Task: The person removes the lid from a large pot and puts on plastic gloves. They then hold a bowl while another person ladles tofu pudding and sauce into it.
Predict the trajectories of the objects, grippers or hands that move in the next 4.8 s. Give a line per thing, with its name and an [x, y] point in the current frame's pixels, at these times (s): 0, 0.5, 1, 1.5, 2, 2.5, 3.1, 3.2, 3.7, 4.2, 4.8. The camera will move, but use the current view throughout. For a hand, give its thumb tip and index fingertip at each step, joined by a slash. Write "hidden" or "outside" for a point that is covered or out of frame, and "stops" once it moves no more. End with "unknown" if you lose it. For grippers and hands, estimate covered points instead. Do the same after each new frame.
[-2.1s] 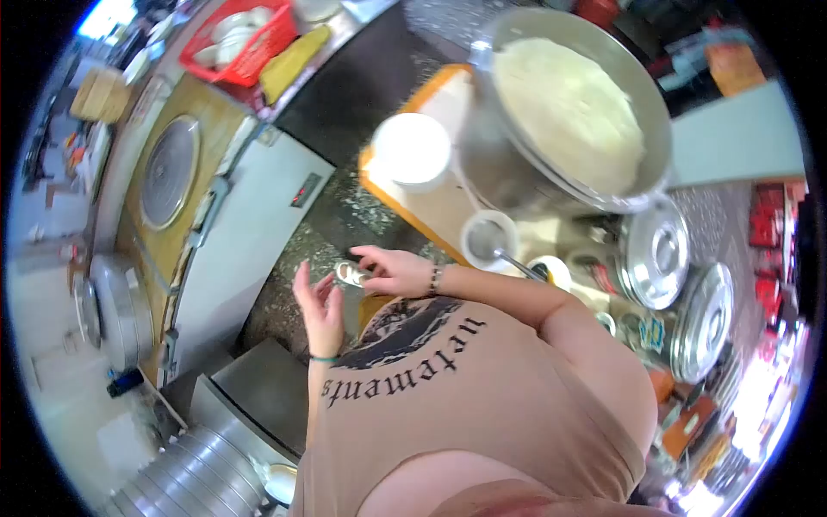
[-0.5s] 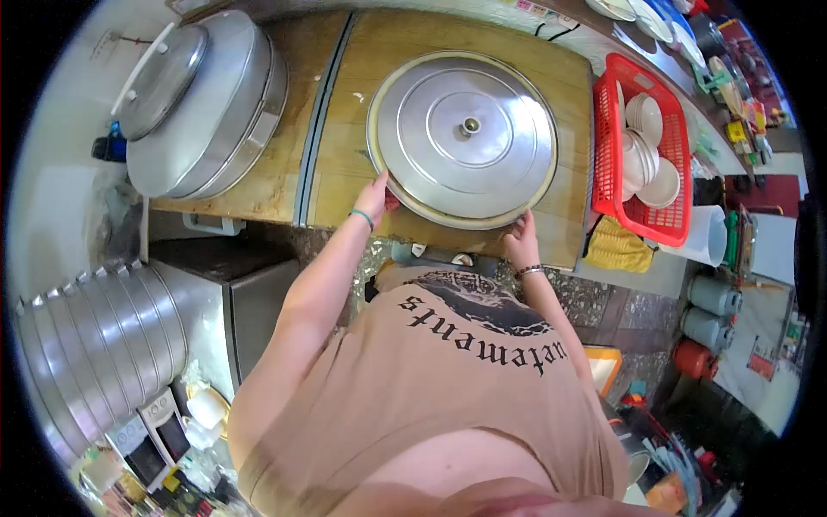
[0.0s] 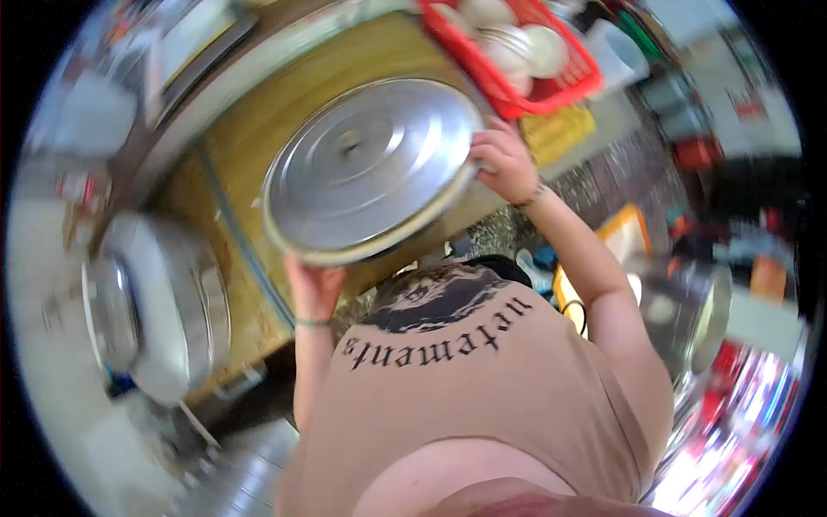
large round steel pot lid: [370, 168] [462, 235] [725, 362] [717, 362] [716, 339] [710, 326] [701, 419] stops
left hand: [289, 250]/[314, 235] [385, 204]/[400, 200] [580, 262]/[585, 248] [710, 308]/[707, 309] [718, 292]/[711, 282] [717, 295]/[715, 283] [635, 319]/[634, 318] [633, 331]/[629, 332] [588, 463]/[583, 463] outside outside
right hand: [475, 171]/[475, 156] [528, 250]/[580, 213] [729, 336]/[729, 331] [711, 373]/[710, 369] [712, 371]/[712, 368] [712, 371]/[717, 370] [649, 334]/[659, 322] [644, 326]/[661, 314] [581, 484]/[585, 488] outside outside

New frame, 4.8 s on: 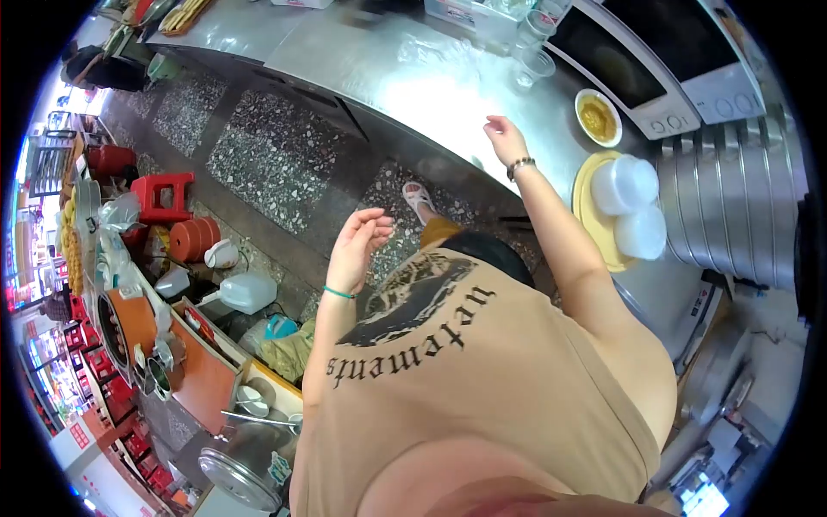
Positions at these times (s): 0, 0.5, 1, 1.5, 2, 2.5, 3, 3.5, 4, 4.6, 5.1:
clear plastic glove: [437, 54] [486, 52] [304, 47] [265, 85] [251, 154] [220, 262] [206, 270] [76, 229] [181, 220] [155, 187] [153, 176]
left hand: [371, 221]/[381, 213] [293, 139]/[300, 132] [269, 61]/[294, 52] [220, 91]/[235, 89] [252, 142]/[236, 156] [204, 271]/[205, 272] [184, 282]/[185, 286] [40, 256]/[42, 266] [147, 205]/[150, 202] [151, 183]/[152, 188] [149, 175]/[149, 179]
right hand: [484, 127]/[488, 119] [490, 59]/[496, 67] [337, 18]/[339, 12] [290, 42]/[291, 45] [252, 119]/[258, 115] [197, 265]/[196, 263] [170, 273]/[172, 270] [38, 221]/[32, 215] [129, 203]/[118, 205] [160, 187]/[150, 192] [155, 176]/[146, 176]

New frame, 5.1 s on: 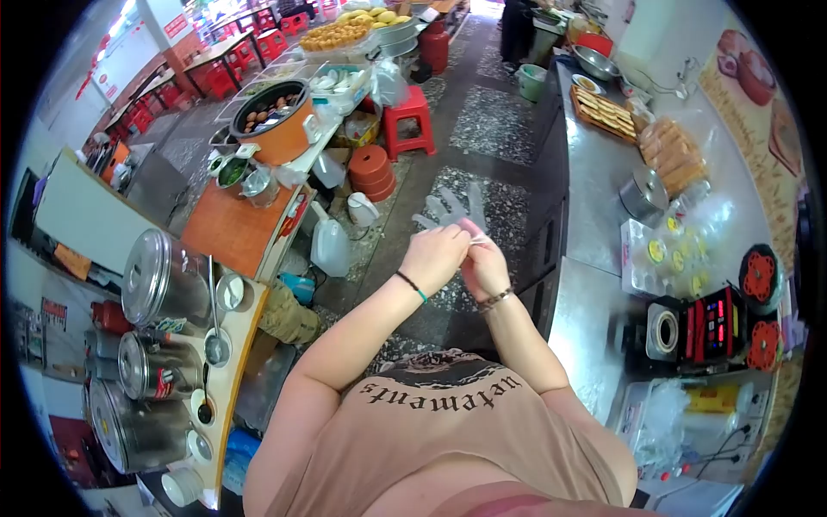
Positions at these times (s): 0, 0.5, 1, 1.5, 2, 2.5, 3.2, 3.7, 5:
clear plastic glove: [455, 212] [431, 205] [412, 210] [416, 196] [412, 199] [421, 195] [416, 207] [420, 218] [420, 219]
left hand: [464, 248]/[459, 247] [453, 233]/[449, 231] [443, 243]/[434, 235] [418, 241]/[414, 250] [427, 234]/[422, 233] [420, 231]/[415, 244] [397, 216]/[396, 204] [400, 233]/[399, 226] [428, 253]/[415, 237]
right hand: [461, 244]/[458, 219] [458, 216]/[442, 208] [447, 205]/[419, 200] [436, 187]/[428, 175] [449, 185]/[409, 184] [444, 184]/[425, 174] [395, 212]/[400, 188] [400, 236]/[395, 206] [434, 204]/[411, 201]

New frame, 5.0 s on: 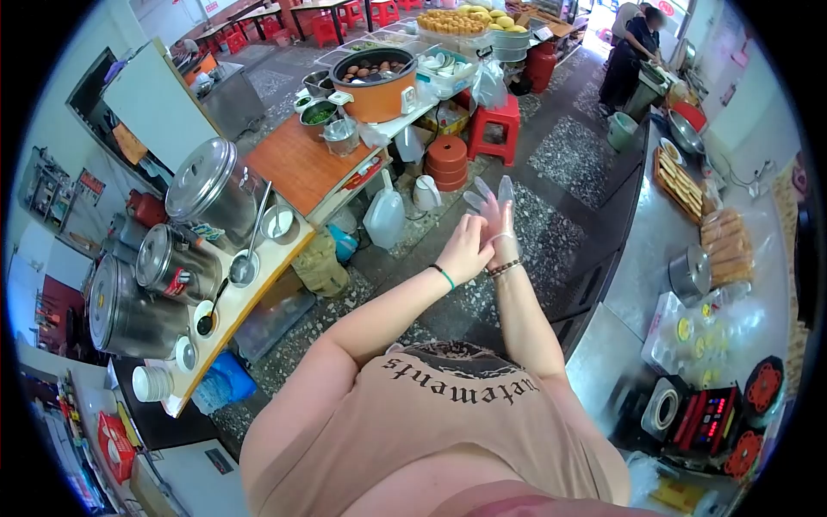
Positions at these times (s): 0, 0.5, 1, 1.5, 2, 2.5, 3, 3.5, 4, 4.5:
clear plastic glove: [494, 211] [494, 231] [496, 237] [497, 235] [501, 234] hidden hidden hidden hidden hidden
left hand: [491, 244]/[484, 225] [482, 262]/[476, 258] [488, 262]/[482, 261] [480, 265]/[476, 265] [490, 271]/[478, 280] [473, 297]/[473, 289] [459, 300]/[462, 297] [464, 315]/[463, 307] [463, 295]/[462, 294] [462, 300]/[464, 300]
right hand: [510, 202]/[488, 193] [513, 216]/[494, 212] [521, 219]/[477, 217] [532, 219]/[497, 210] [528, 212]/[500, 203] [448, 272]/[451, 264] [432, 292]/[436, 282] stops

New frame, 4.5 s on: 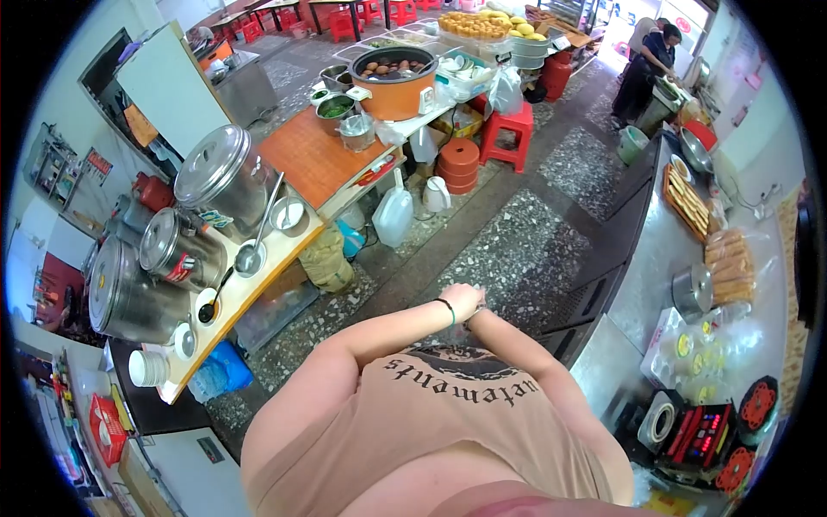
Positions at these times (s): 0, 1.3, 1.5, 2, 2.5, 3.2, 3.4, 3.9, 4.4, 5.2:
clear plastic glove: hidden hidden hidden hidden hidden [563, 477] [563, 477] [572, 489] [483, 378] [416, 436]
left hand: [473, 304]/[474, 303] [502, 260]/[494, 257] [495, 268]/[486, 258] [457, 242]/[454, 247] [429, 299]/[431, 295] [492, 355]/[514, 338] [506, 429]/[513, 418] [523, 431]/[544, 426] [473, 335]/[478, 333] [393, 401]/[397, 397]
right hand: [437, 296]/[441, 284] [505, 182]/[498, 178] [526, 181]/[498, 176] [498, 189]/[472, 183] [479, 209]/[444, 190] [446, 335]/[465, 316] [466, 364]/[479, 356] [569, 479]/[579, 488] [480, 361]/[480, 353] [428, 371]/[426, 369]

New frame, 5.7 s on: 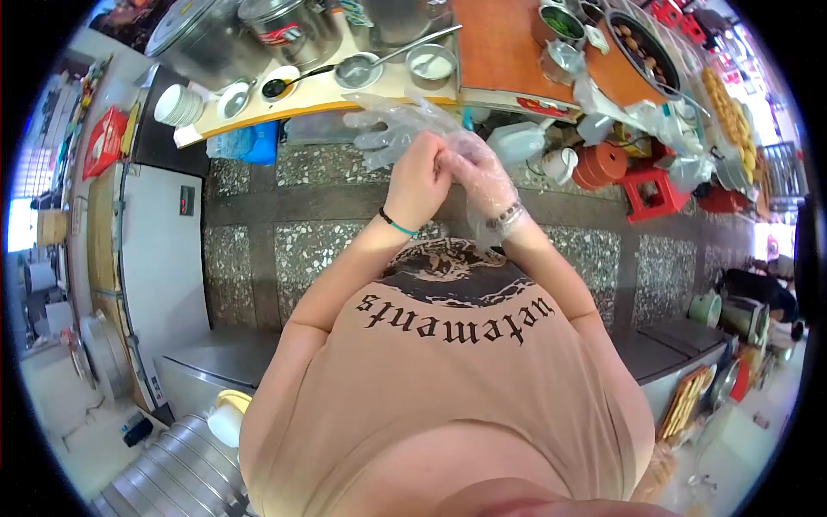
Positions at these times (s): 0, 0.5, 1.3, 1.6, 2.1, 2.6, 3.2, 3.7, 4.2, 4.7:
clear plastic glove: [398, 127] [619, 105] [545, 105] [505, 158] [607, 181] [718, 281] [750, 239] [758, 171] [757, 168] [764, 180]
left hand: [449, 159]/[440, 156] [546, 100]/[518, 109] [481, 201]/[517, 195] [467, 201]/[487, 190] [561, 182]/[575, 167] [682, 243]/[678, 257] [722, 213]/[725, 226] [736, 154]/[733, 156] [736, 150]/[725, 139] [743, 142]/[736, 145]
right hand: [446, 159]/[446, 141] [570, 133]/[572, 152] [528, 165]/[533, 188] [482, 182]/[488, 193] [538, 214]/[541, 225] [658, 278]/[659, 283] [717, 236]/[723, 242] [729, 188]/[733, 191] [735, 174]/[738, 174] [745, 183]/[748, 181]

